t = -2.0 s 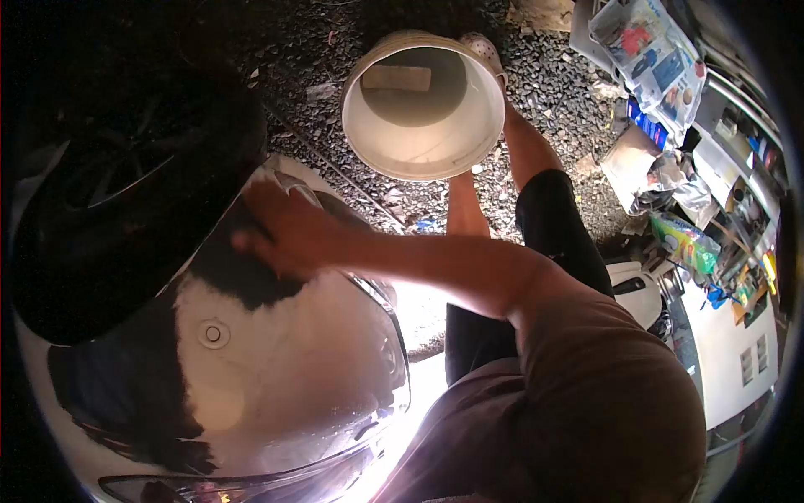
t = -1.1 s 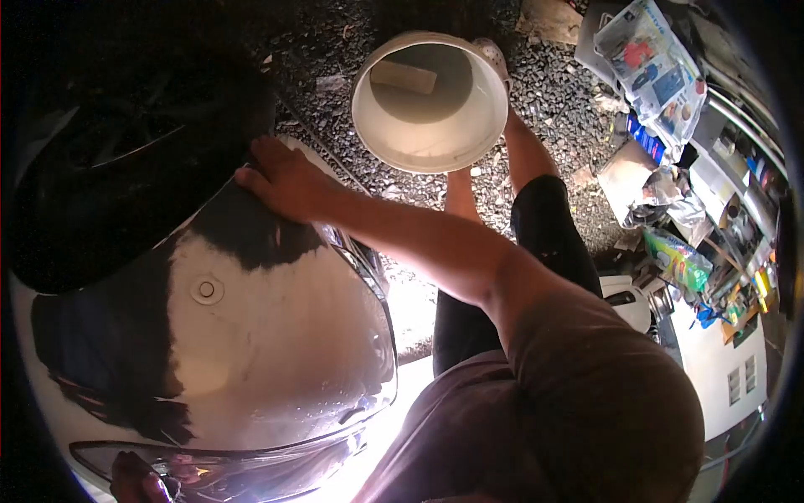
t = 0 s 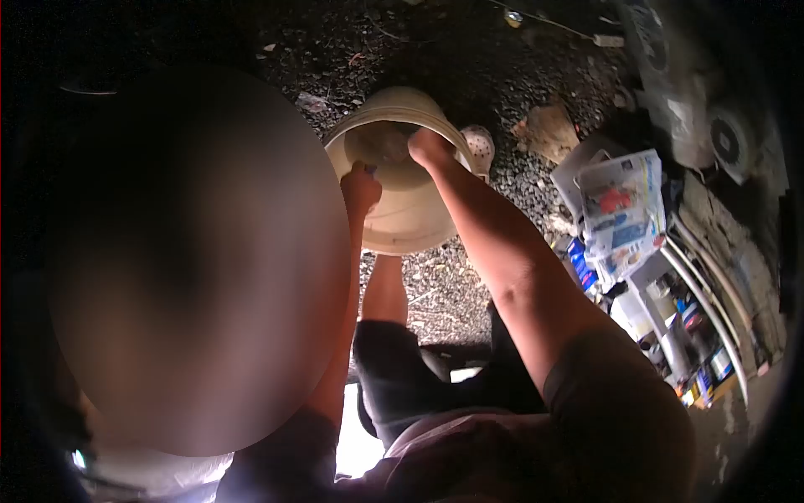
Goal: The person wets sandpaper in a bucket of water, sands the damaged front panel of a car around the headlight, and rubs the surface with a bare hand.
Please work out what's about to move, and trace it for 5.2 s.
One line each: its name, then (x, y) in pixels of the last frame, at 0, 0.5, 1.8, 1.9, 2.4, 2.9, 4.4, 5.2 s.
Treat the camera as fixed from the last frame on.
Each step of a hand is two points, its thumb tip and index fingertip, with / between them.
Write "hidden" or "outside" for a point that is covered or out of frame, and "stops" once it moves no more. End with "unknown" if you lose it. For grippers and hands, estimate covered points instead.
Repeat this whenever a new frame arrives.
black sandpaper sheet: hidden hidden (508, 152) (509, 150) (504, 161) (515, 177) hidden hidden
small dark blue sponge: (368, 170) (403, 172) hidden hidden hidden hidden hidden hidden
left hand: (373, 175)/(364, 163) (401, 184)/(394, 182) (211, 268)/(186, 216) (204, 271)/(189, 227) unknown
right hand: (413, 135)/(417, 125) (417, 147)/(417, 144) (522, 148)/(514, 138) (528, 144)/(522, 133) (524, 158)/(513, 138) (534, 169)/(525, 151) unknown

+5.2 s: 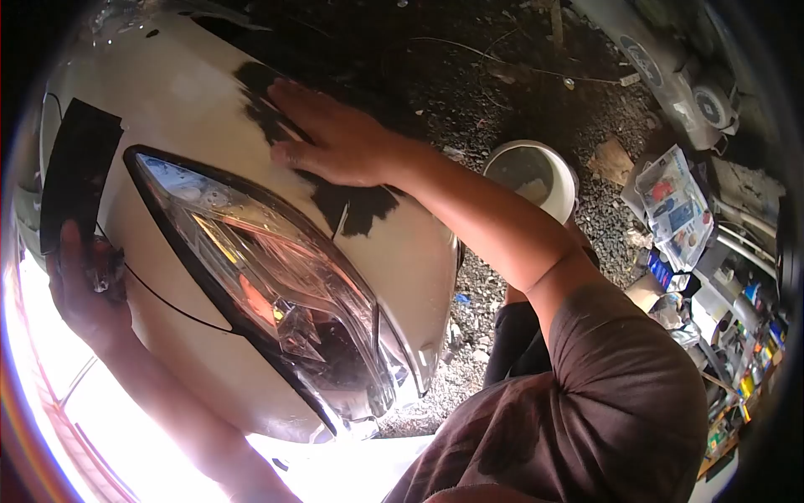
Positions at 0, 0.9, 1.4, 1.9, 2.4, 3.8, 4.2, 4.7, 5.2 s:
black sandpaper sheet: (80, 170) (86, 178) (89, 162) (89, 163) (90, 166) (96, 153) (99, 153) (229, 201) (370, 96)
small dark blue sponge: (108, 267) (116, 261) (117, 258) (116, 253) (115, 253) (120, 245) (120, 244) (191, 298) (170, 222)
left hand: (67, 228)/(85, 237) (99, 247)/(81, 222) (86, 222)/(84, 221) (81, 207)/(83, 205) (89, 215)/(86, 214) (93, 200)/(92, 198) (92, 203)/(93, 202) (203, 234)/(195, 222) (202, 203)/(178, 156)

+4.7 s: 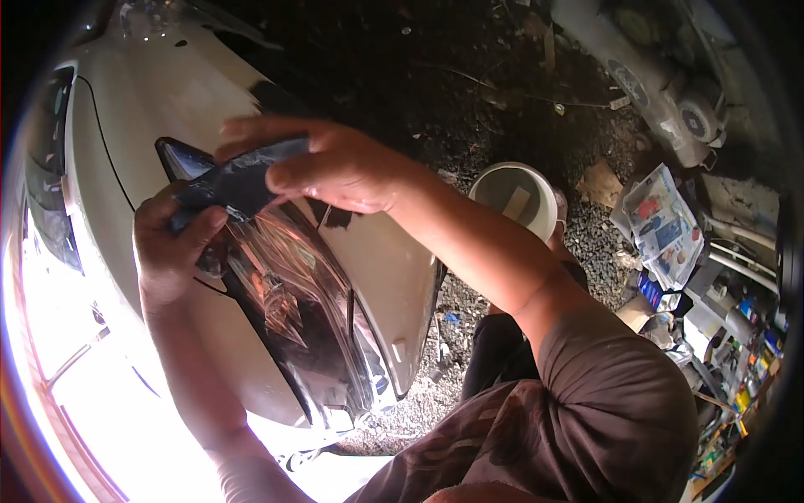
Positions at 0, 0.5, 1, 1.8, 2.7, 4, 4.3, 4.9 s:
black sandpaper sheet: (241, 180) (349, 115) (291, 139) (385, 211) (342, 224) (381, 276) (379, 287) (351, 232)
small dark blue sponge: (201, 251) (193, 195) (239, 197) (241, 183) hidden (234, 295) (225, 284) (229, 288)
left hand: (218, 204)/(213, 196) (220, 184)/(206, 147) (281, 189)/(276, 178) (273, 176)/(262, 152) (257, 189)/(248, 174) (232, 283)/(224, 271) (228, 277)/(220, 266) (236, 284)/(229, 270)
right hand: (270, 178)/(232, 132) (365, 108)/(344, 100) (287, 112)/(269, 101) (374, 283)/(353, 238) (345, 296)/(331, 230) (373, 303)/(352, 279) (376, 307)/(356, 291) (351, 266)/(333, 240)

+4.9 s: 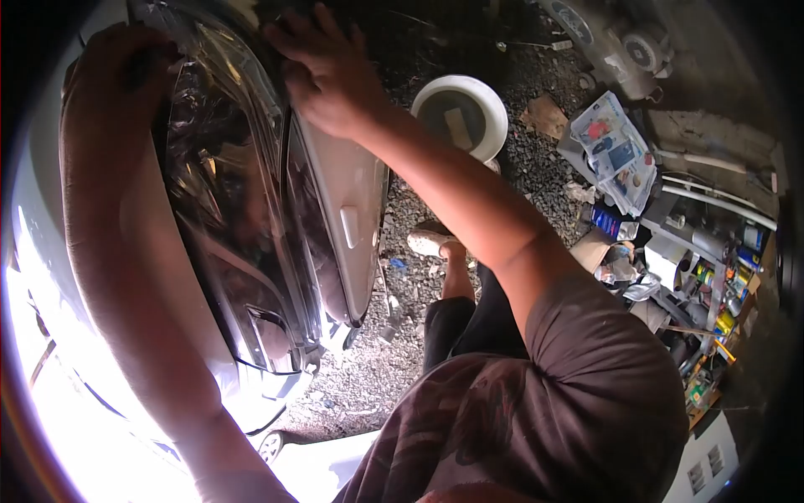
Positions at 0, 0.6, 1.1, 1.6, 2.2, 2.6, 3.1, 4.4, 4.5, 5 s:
black sandpaper sheet: (301, 28) (341, 87) (354, 135) (340, 121) (349, 158) (351, 155) (362, 103) (341, 27) (349, 54) (350, 125)
small dark blue sponge: (141, 67) (138, 75) (153, 82) (160, 74) (155, 71) (158, 76) (166, 67) (169, 72) stops
left hand: (152, 56)/(152, 41) (154, 75)/(150, 57) (171, 66)/(194, 34) (199, 62)/(207, 41) (190, 65)/(190, 43) (193, 68)/(196, 44) (199, 58)/(207, 34) (208, 66)/(216, 37) stops
right hand: (292, 80)/(277, 38) (313, 146)/(306, 90) (331, 179)/(319, 130) (325, 191)/(305, 139) (327, 210)/(317, 158) (327, 220)/(320, 166) (324, 177)/(342, 105) (289, 88)/(317, 21) (300, 116)/(326, 41) (323, 199)/(329, 119)

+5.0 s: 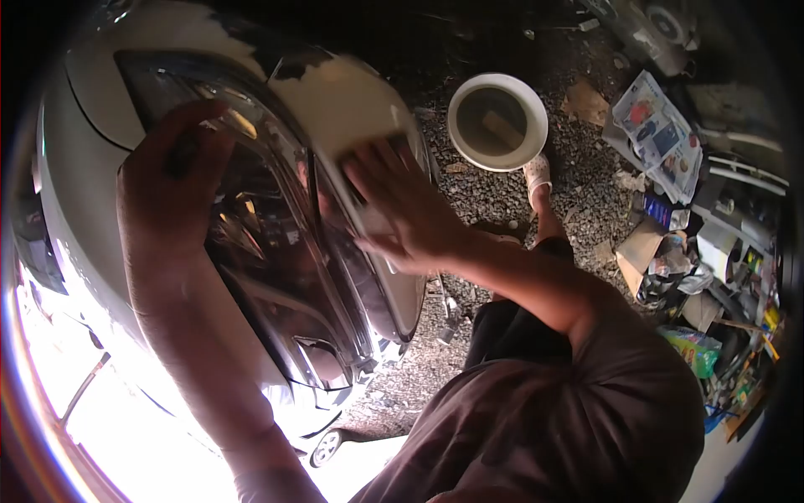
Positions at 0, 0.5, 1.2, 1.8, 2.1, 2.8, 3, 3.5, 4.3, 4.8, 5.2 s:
black sandpaper sheet: (374, 161) (363, 155) (337, 136) (298, 89) (292, 86) (316, 111) (300, 71) (342, 136) (307, 94) (333, 105) (377, 141)
small dark blue sponge: (183, 155) (189, 153) (199, 139) (200, 132) (200, 131) (198, 130) (198, 132) (195, 137) (192, 145) (195, 153) (192, 152)
left hand: (216, 137)/(215, 108) (226, 140)/(222, 113) (219, 135)/(213, 102) (223, 143)/(216, 111) (207, 149)/(207, 118) (225, 136)/(216, 107) (230, 137)/(225, 108) (226, 138)/(222, 106) (222, 137)/(215, 111) (233, 144)/(229, 121) (229, 139)/(225, 113)
right hand: (358, 235)/(351, 159) (345, 239)/(336, 166) (323, 207)/(319, 129) (290, 157)/(291, 84) (280, 139)/(284, 73) (311, 172)/(306, 108) (287, 124)/(291, 66) (330, 209)/(327, 145) (285, 166)/(282, 91) (303, 184)/(304, 106) (338, 225)/(340, 149)

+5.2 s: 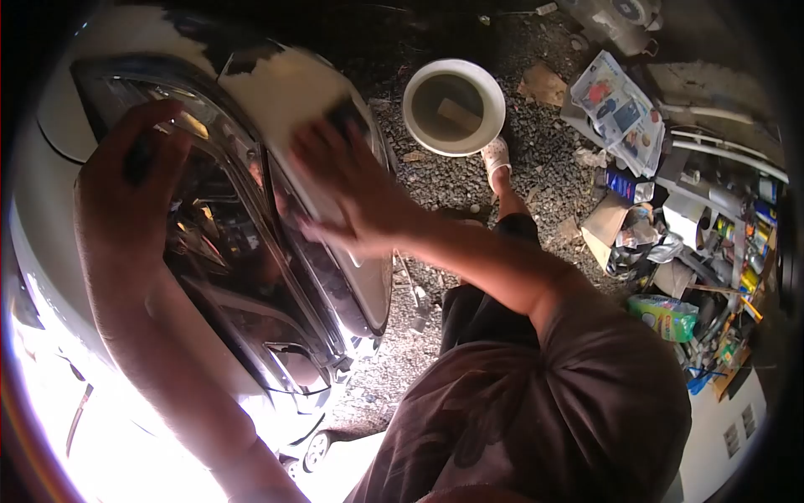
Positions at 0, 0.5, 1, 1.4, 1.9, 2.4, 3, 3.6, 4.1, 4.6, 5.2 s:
black sandpaper sheet: (332, 130) (311, 62) (311, 57) (326, 90) (321, 102) (358, 143) (368, 129) (344, 51) (369, 72) (389, 113) (367, 79)
small dark blue sponge: (142, 157) (134, 155) (132, 155) (131, 152) (129, 151) (130, 153) (140, 209) (149, 190) (128, 192) (133, 184) (169, 155)
left hand: (179, 139)/(175, 112) (174, 136)/(173, 110) (174, 133)/(173, 107) (175, 131)/(173, 108) (176, 134)/(169, 110) (168, 130)/(168, 104) (111, 129)/(131, 116) (131, 119)/(143, 114) (113, 127)/(121, 120) (118, 125)/(125, 112) (174, 153)/(152, 87)
right hand: (297, 221)/(294, 142) (269, 133)/(286, 54) (266, 115)/(287, 43) (304, 189)/(301, 104) (286, 194)/(283, 102) (326, 244)/(328, 158) (330, 224)/(338, 139) (303, 112)/(323, 42) (333, 123)/(348, 59) (354, 178)/(370, 116) (341, 90)/(344, 61)

